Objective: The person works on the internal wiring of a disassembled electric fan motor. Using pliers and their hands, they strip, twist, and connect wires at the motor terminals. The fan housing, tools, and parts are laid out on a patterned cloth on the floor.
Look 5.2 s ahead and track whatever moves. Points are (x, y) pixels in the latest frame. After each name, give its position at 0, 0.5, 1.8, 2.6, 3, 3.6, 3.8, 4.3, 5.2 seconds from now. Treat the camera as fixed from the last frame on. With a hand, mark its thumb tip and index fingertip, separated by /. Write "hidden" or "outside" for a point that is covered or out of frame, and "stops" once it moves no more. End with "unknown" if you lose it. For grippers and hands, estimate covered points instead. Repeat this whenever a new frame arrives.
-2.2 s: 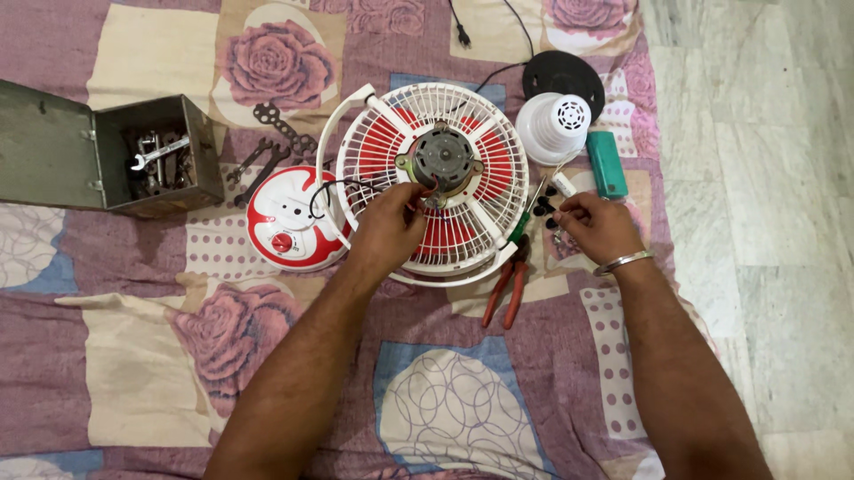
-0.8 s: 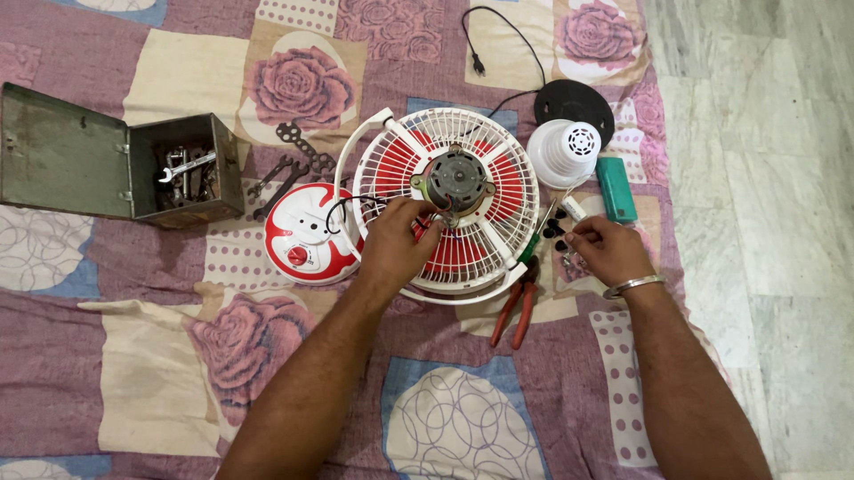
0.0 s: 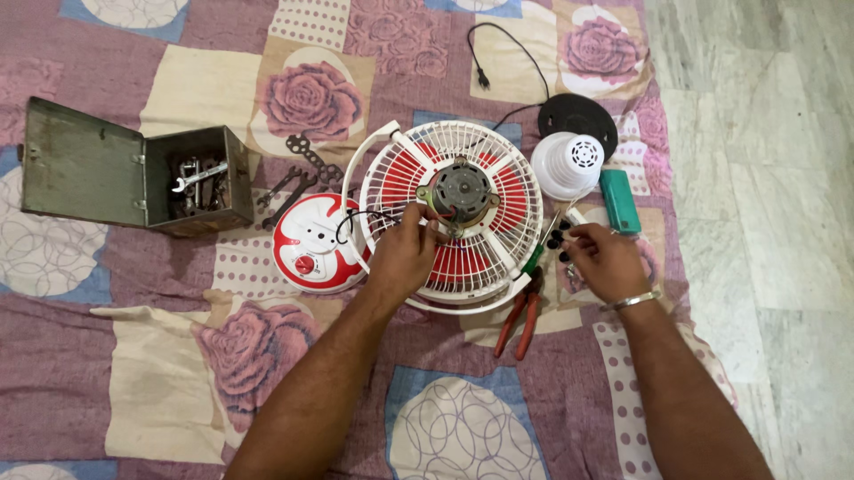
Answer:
bundle of thin electrical wires: (392, 216) (398, 222) (438, 268) (443, 259) (453, 257) (461, 251) (460, 248) (456, 244) (462, 241)
left hand: (435, 224)/(428, 219) (455, 246)/(454, 229) (433, 275)/(432, 264) (435, 264)/(428, 243) (450, 267)/(451, 252) (448, 262)/(451, 252) (445, 259)/(450, 248) (445, 252)/(451, 240) (455, 250)/(464, 236)
right hand: (565, 247)/(572, 231) (519, 264)/(520, 243) (458, 279)/(463, 270) (463, 268)/(471, 258) (464, 265)/(474, 263) (478, 253)/(483, 246) (471, 256)/(478, 234) (464, 258)/(465, 244) (470, 253)/(469, 243)

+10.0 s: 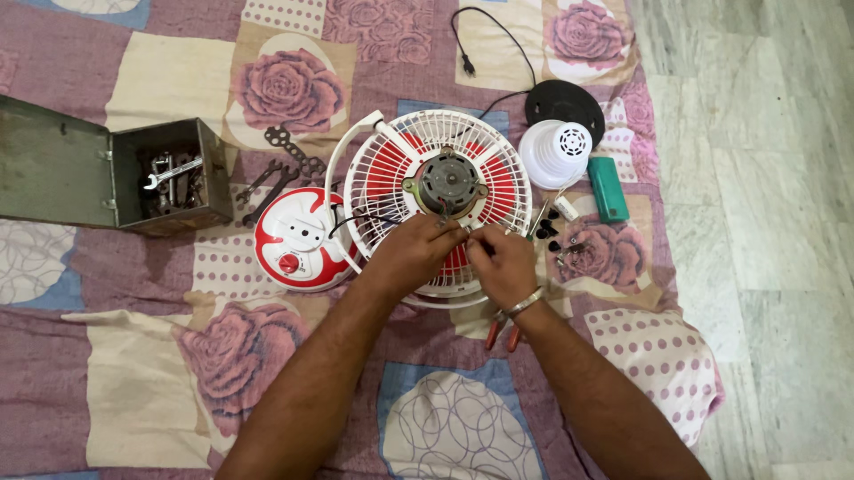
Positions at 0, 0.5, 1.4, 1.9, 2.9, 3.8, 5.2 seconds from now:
white cylindrical capacitor: (566, 208) (566, 208) (568, 218) (483, 257) hidden hidden (450, 278)
left hand: (451, 244)/(464, 231) (454, 243)/(462, 233) (460, 248)/(464, 236) (457, 231)/(458, 220) (459, 227)/(460, 222) (456, 233)/(455, 225) (461, 241)/(458, 231)
right hand: (474, 239)/(468, 238) (575, 193)/(585, 190) (568, 215)/(571, 187) (475, 261)/(477, 242) (463, 277)/(460, 260) (469, 250)/(467, 237) (473, 241)/(469, 228)

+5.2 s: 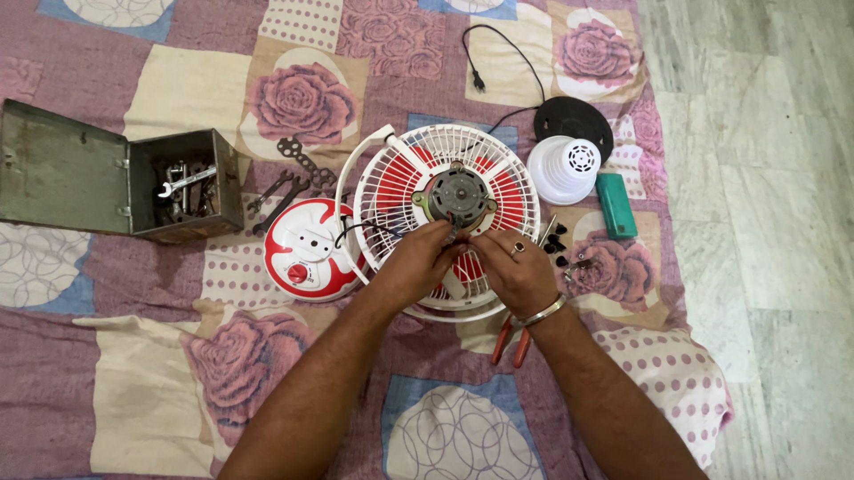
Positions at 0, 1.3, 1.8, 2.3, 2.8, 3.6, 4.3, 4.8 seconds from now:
right hand: (477, 248)/(473, 235) (477, 240)/(479, 258) (475, 258)/(473, 242) (473, 252)/(478, 245) (474, 257)/(480, 249) (474, 263)/(476, 242) (469, 256)/(479, 254) (491, 239)/(478, 250)

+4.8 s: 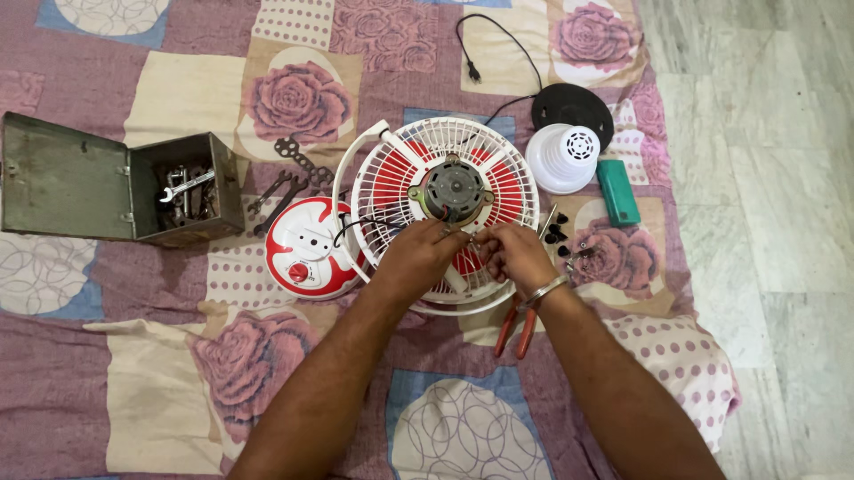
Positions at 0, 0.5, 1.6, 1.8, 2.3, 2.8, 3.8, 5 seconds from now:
left hand: (456, 247)/(465, 234) (456, 248)/(466, 234) (451, 249)/(466, 235) (453, 247)/(466, 235) (455, 249)/(468, 235) (457, 245)/(467, 236) (430, 250)/(434, 238) (455, 253)/(453, 241)
right hand: (493, 230)/(480, 242) (474, 248)/(474, 237) (492, 231)/(482, 249) (493, 234)/(483, 237) (479, 250)/(478, 238) (491, 234)/(481, 244) (480, 253)/(481, 245) (483, 252)/(479, 246)

